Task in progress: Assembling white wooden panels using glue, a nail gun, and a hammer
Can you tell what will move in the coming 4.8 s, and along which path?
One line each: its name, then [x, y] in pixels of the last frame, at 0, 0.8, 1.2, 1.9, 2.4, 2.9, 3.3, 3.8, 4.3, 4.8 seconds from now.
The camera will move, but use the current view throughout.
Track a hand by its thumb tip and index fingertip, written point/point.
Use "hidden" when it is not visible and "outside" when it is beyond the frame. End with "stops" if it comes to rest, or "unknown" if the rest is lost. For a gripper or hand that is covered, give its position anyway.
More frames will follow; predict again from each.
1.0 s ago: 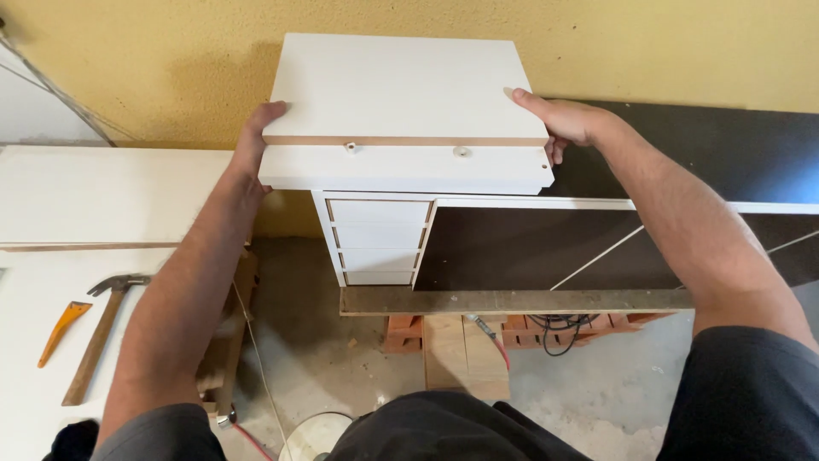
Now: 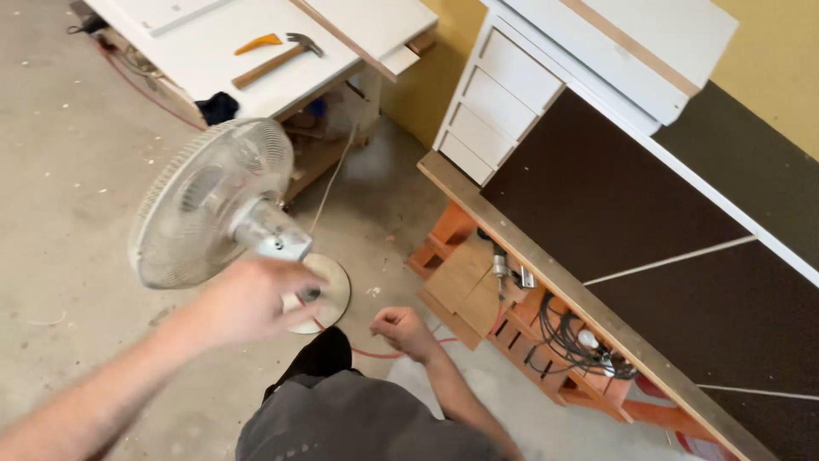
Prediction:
long wide white panel: [374, 20] [374, 20] [374, 20] [374, 20] [356, 14] [341, 20] [327, 9] [281, 45] outside outside
left hand: [326, 302]/[330, 286] outside outside outside outside outside outside outside outside/[80, 34] outside
right hand: [369, 319]/[374, 333] outside [28, 116]/[27, 124] [211, 51]/[214, 60] [222, 19]/[223, 28] outside/[309, 10] outside outside outside outside

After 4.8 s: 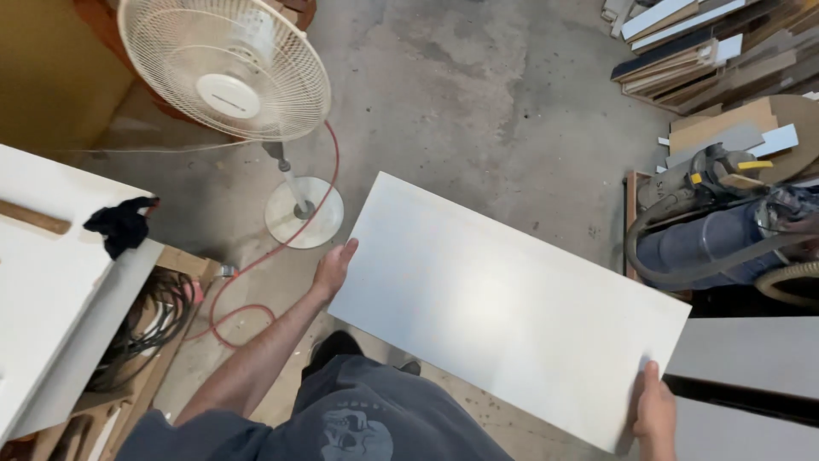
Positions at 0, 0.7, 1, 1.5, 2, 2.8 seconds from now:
long wide white panel: [499, 307] [556, 112] [536, 46] outside outside outside
left hand: [354, 239]/[346, 263] [440, 76]/[433, 102] [427, 13]/[426, 42] outside outside outside
right hand: [656, 359]/[641, 381] [689, 145]/[677, 168] [652, 58]/[645, 84] outside outside outside

